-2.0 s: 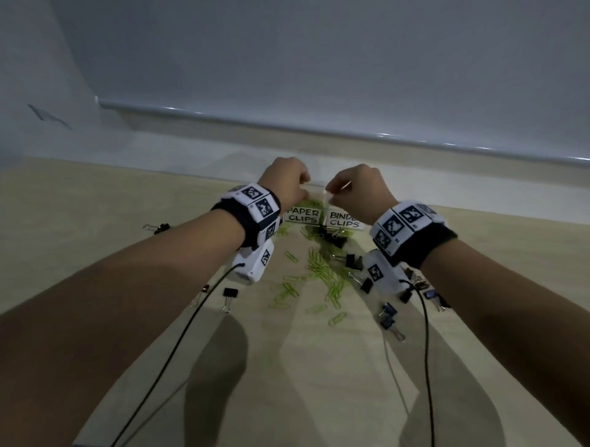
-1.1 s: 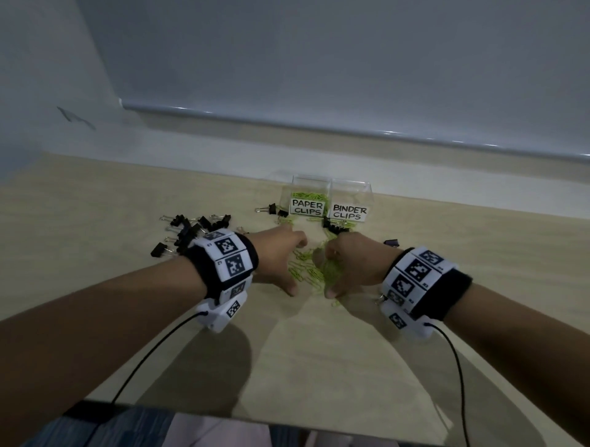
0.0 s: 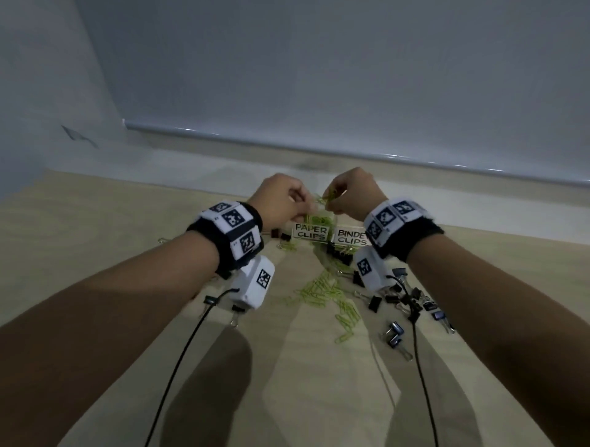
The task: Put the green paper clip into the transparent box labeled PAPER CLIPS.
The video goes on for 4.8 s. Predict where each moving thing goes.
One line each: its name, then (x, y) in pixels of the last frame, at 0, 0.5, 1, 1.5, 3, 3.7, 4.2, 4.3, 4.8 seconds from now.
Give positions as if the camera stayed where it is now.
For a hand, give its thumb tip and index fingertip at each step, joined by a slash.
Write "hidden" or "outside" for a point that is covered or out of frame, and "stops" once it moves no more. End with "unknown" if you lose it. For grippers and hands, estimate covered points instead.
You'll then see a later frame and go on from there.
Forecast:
black binder clip: hidden hidden hidden hidden (381, 263) (369, 280) (368, 280) (368, 280) hidden
left hand: (315, 206)/(310, 206) (297, 193)/(295, 196) (247, 232)/(247, 232) (269, 246)/(281, 240) (301, 259)/(301, 251) (363, 286)/(357, 283) (287, 257)/(292, 250) (314, 268)/(317, 258) (336, 267)/(340, 255)
right hand: (328, 206)/(326, 200) (316, 241)/(305, 244) (274, 272)/(268, 266) (336, 298)/(295, 279) (388, 265)/(376, 256) (373, 287)/(374, 275) (391, 275)/(380, 270) (378, 275)/(369, 270) (388, 273)/(382, 265)

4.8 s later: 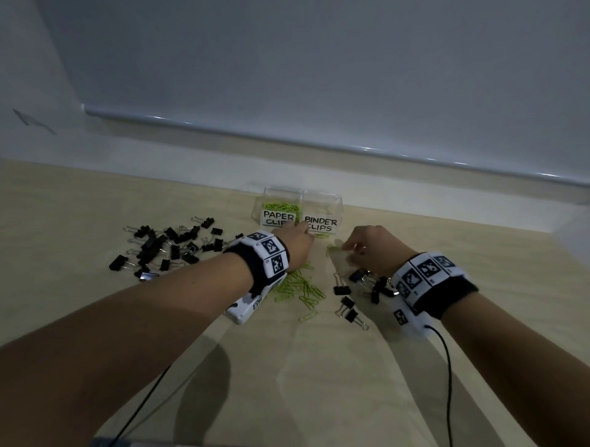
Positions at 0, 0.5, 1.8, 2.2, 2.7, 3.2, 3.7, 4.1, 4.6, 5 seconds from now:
bunch of green paper clips: hidden (295, 269) (302, 260) (286, 190) hidden hidden hidden hidden hidden hidden
left hand: (302, 251)/(307, 241) (284, 257)/(278, 252) (279, 258)/(281, 252) (282, 181)/(279, 175) (277, 255)/(278, 248) (271, 300)/(279, 272) (281, 270)/(271, 273) (283, 244)/(285, 247) (278, 194)/(278, 180) (258, 280)/(292, 259)
right hand: (349, 256)/(345, 249) (329, 244)/(312, 235) (312, 255)/(309, 252) (291, 187)/(292, 187) (305, 248)/(289, 252) (306, 307)/(303, 276) (298, 280)/(298, 279) (306, 234)/(306, 237) (300, 212)/(299, 199) (328, 293)/(313, 280)

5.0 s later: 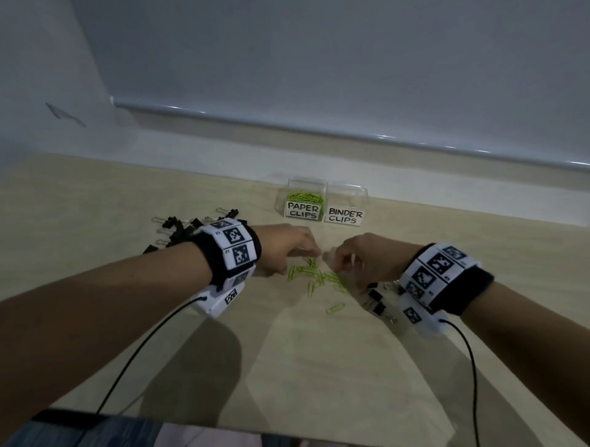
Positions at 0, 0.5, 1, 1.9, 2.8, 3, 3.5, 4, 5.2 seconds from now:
left hand: (285, 271)/(317, 251) (310, 279)/(309, 261) (295, 257)/(288, 261) (303, 202)/(304, 194) (319, 282)/(302, 270) (305, 275)/(304, 269) (298, 261)/(311, 266) (296, 289)/(297, 285) (310, 196)/(308, 196)
right hand: (356, 285)/(340, 272) (322, 281)/(328, 272) (332, 267)/(327, 267) (339, 218)/(332, 216) (321, 273)/(327, 269) (326, 270)/(324, 270) (332, 260)/(324, 263) (320, 273)/(319, 274) (335, 230)/(329, 233)

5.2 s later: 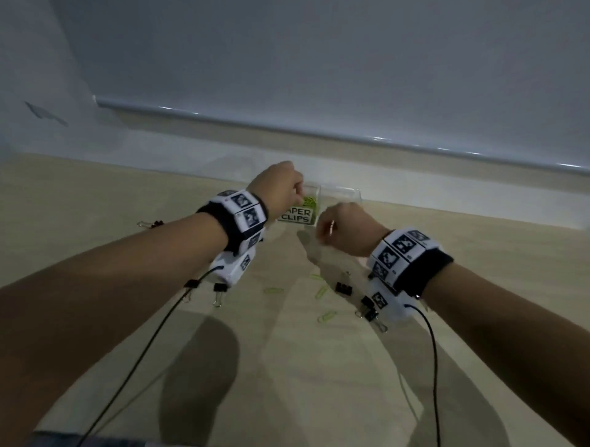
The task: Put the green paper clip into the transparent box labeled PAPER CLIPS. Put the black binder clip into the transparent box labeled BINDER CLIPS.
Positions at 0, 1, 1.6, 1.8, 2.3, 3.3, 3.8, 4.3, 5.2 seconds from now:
black binder clip: hidden hidden (367, 302) (367, 302) (367, 302) (368, 305) (335, 240) (346, 191) hidden
left hand: (301, 199)/(299, 199) (323, 310)/(319, 316) (282, 189)/(284, 200) (291, 183)/(292, 189) (369, 287)/(358, 278) (371, 310)/(371, 305) (354, 237)/(348, 232) (347, 195)/(347, 193) (367, 282)/(383, 279)
right hand: (327, 235)/(320, 238) (335, 284)/(332, 288) (308, 187)/(308, 186) (312, 198)/(306, 189) (378, 245)/(378, 246) (392, 282)/(385, 271) (376, 223)/(375, 221) (384, 221)/(374, 219) (386, 264)/(373, 255)

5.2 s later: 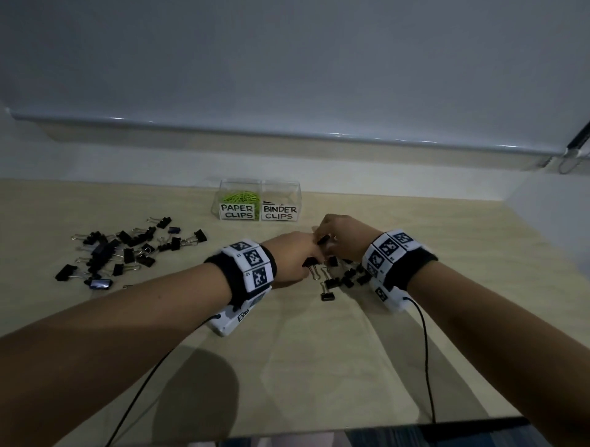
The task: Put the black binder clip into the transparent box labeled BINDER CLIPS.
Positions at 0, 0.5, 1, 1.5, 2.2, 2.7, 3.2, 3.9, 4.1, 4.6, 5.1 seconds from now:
black binder clip: (311, 263) (291, 242) hidden hidden hidden hidden hidden hidden hidden hidden hidden
black binder clip: (324, 241) (330, 258) (331, 242) hidden hidden hidden hidden hidden hidden hidden hidden
black binder clip: hidden hidden hidden (333, 285) (315, 273) (286, 208) (288, 195) hidden hidden hidden hidden
black binder clip: hidden hidden hidden hidden (332, 274) (308, 202) hidden hidden hidden hidden hidden
black binder clip: hidden hidden hidden hidden hidden hidden hidden (339, 261) (343, 262) (389, 217) (284, 195)
black binder clip: hidden hidden hidden hidden hidden hidden hidden hidden hidden (354, 245) (294, 248)
left hand: (307, 267)/(324, 263) (295, 248)/(294, 241) (282, 197)/(278, 186) (341, 311)/(339, 283) (314, 280)/(316, 268) (294, 214)/(293, 208) (296, 200)/(294, 192) (313, 253)/(310, 248) (316, 251)/(316, 246) (351, 243)/(360, 238) (291, 250)/(287, 255)
right hand: (326, 249)/(315, 243) (333, 263)/(327, 260) (330, 248)/(326, 248) (328, 220)/(316, 216) (336, 278)/(331, 271) (318, 210)/(313, 205) (330, 217)/(325, 216) (340, 264)/(333, 267) (345, 265)/(337, 268) (390, 221)/(389, 217) (286, 183)/(286, 178)

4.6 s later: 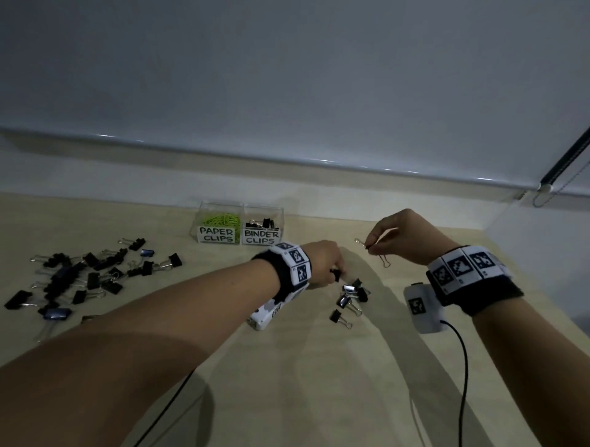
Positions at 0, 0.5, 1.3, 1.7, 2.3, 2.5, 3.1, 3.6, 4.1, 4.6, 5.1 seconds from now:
black binder clip: (371, 247) (266, 220) hidden hidden hidden hidden hidden hidden hidden hidden hidden
black binder clip: (336, 274) (273, 277) hidden hidden hidden hidden hidden hidden hidden hidden hidden
black binder clip: (336, 316) (336, 316) (344, 302) (325, 306) (312, 301) (308, 301) (263, 209) hidden hidden hidden hidden
black binder clip: hidden hidden (360, 291) (353, 289) (352, 288) (349, 289) (323, 286) (297, 252) hidden hidden hidden
pile of black binder clips: (85, 276) (85, 276) (85, 276) (85, 276) (85, 276) (85, 276) (85, 276) (85, 276) (48, 292) (116, 296) (136, 296)
black binder clip: hidden hidden hidden hidden hidden hidden hidden hidden hidden (178, 268) (200, 280)
left hand: (333, 272)/(342, 266) (270, 278)/(265, 284) (343, 326)/(350, 303) (331, 324)/(332, 310) (310, 304)/(312, 305) (306, 307)/(312, 309) (268, 216)/(265, 212) (156, 219)/(153, 217) (93, 329)/(90, 271) (85, 277)/(81, 244) (76, 289)/(83, 287)
right hand: (372, 251)/(371, 248) (267, 208)/(268, 203) (362, 308)/(348, 283) (348, 304)/(347, 290) (341, 302)/(349, 290) (342, 303)/(346, 292) (317, 300)/(316, 293) (299, 264)/(298, 258) (219, 230)/(211, 222) (176, 284)/(163, 269) (199, 297)/(194, 278)

